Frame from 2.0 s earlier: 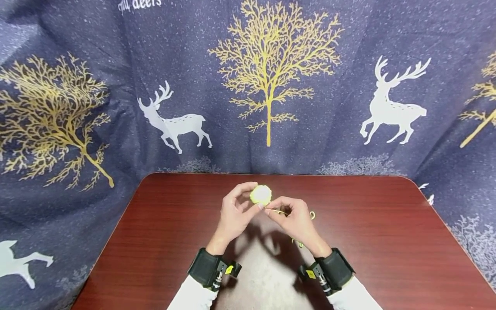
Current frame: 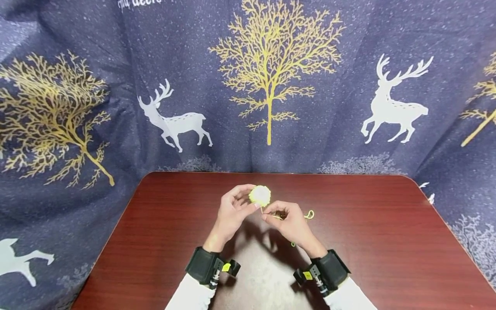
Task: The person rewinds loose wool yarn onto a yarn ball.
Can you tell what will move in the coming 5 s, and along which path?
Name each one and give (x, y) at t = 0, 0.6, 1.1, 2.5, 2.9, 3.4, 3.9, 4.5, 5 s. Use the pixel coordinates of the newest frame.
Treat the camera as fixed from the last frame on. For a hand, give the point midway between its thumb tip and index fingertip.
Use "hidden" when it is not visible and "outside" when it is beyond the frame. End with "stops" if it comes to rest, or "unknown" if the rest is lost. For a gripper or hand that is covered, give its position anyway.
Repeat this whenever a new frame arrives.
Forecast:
light green yarn ball: (260, 196) (261, 203) (269, 214) (256, 193) (263, 205) (264, 207) (250, 180) (257, 190) (271, 219)
left hand: (256, 198) (260, 203) (266, 213) (254, 195) (261, 205) (261, 207) (246, 182) (257, 191) (270, 219)
right hand: (262, 217) (269, 208) (271, 192) (261, 211) (273, 189) (272, 190) (265, 206) (273, 198) (284, 181)

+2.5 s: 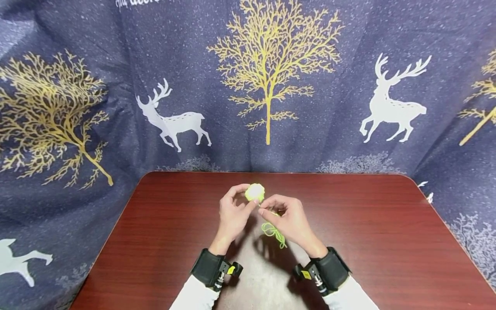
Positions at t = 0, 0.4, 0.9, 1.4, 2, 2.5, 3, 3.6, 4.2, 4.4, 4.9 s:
light green yarn ball: (255, 193) (262, 205) (263, 207) (249, 180) (256, 190) (270, 219) (265, 179) (265, 199) (272, 205) (266, 185) (261, 185)
left hand: (253, 194) (260, 205) (260, 206) (245, 182) (256, 190) (269, 218) (260, 180) (265, 199) (269, 204) (263, 187) (258, 184)
right hand: (260, 210) (272, 188) (271, 189) (264, 206) (272, 197) (282, 180) (270, 193) (278, 179) (280, 181) (274, 191) (267, 206)

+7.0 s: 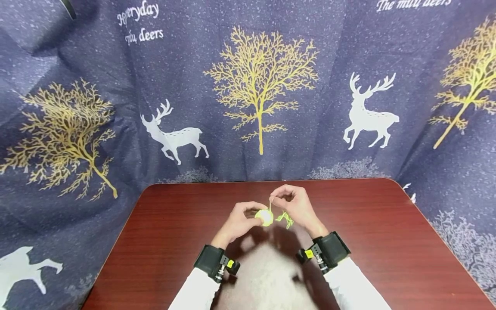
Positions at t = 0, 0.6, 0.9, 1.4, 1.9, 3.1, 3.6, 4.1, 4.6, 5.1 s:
light green yarn ball: (264, 218) (266, 220) (265, 218) (259, 207) (251, 197) (265, 218) (263, 211) (256, 203) (253, 200) (254, 206)
left hand: (265, 216) (265, 216) (263, 217) (258, 209) (250, 197) (265, 218) (261, 211) (253, 202) (251, 200) (255, 205)
right hand: (270, 199) (269, 199) (268, 201) (267, 208) (263, 218) (268, 196) (267, 201) (265, 214) (266, 220) (267, 219)

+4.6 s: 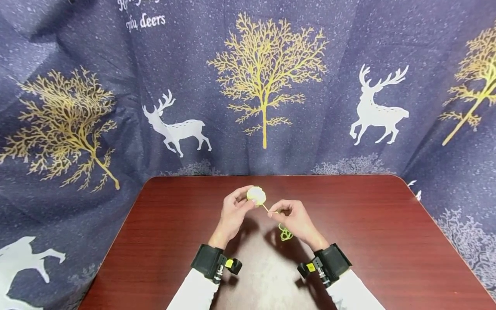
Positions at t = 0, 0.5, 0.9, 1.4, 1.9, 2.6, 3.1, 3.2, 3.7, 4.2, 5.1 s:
light green yarn ball: (257, 195) (257, 201) (262, 211) (268, 219) (264, 211) (256, 198) (262, 210) (264, 213) (268, 216) (262, 201) (260, 205)
left hand: (254, 195) (258, 200) (263, 209) (267, 218) (263, 211) (255, 197) (262, 208) (264, 212) (267, 217) (260, 199) (261, 204)
right hand: (269, 215) (270, 214) (267, 206) (268, 200) (269, 204) (265, 218) (270, 207) (271, 204) (271, 201) (268, 211) (268, 211)

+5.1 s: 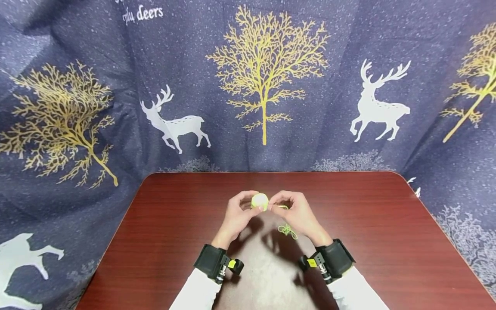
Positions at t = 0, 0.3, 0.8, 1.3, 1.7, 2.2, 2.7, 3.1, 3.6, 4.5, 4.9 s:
light green yarn ball: (260, 202) (265, 210) (267, 208) (263, 199) (266, 210) (272, 225) (268, 212) (260, 201) (257, 200) (267, 213) (256, 199)
left hand: (260, 202) (265, 210) (264, 208) (259, 201) (263, 207) (270, 222) (263, 208) (259, 201) (256, 199) (264, 212) (252, 200)
right hand: (267, 208) (272, 197) (269, 197) (266, 206) (269, 200) (270, 194) (270, 208) (268, 214) (268, 216) (270, 196) (266, 206)

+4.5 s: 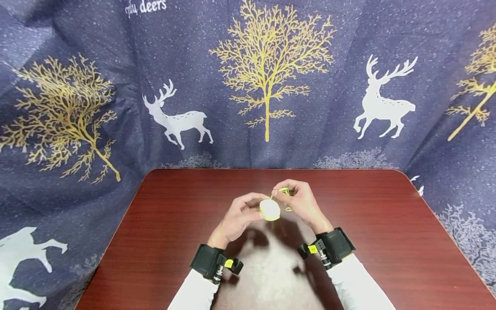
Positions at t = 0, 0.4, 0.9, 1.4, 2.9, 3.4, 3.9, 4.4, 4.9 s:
light green yarn ball: (270, 210) (259, 196) (254, 186) (261, 212) (257, 193) (266, 216) (261, 193) (250, 182) (262, 209)
left hand: (267, 208) (255, 196) (254, 185) (265, 213) (258, 192) (266, 214) (257, 193) (248, 182) (263, 208)
right hand: (273, 193) (268, 203) (268, 212) (281, 202) (274, 201) (285, 187) (279, 196) (268, 213) (283, 195)

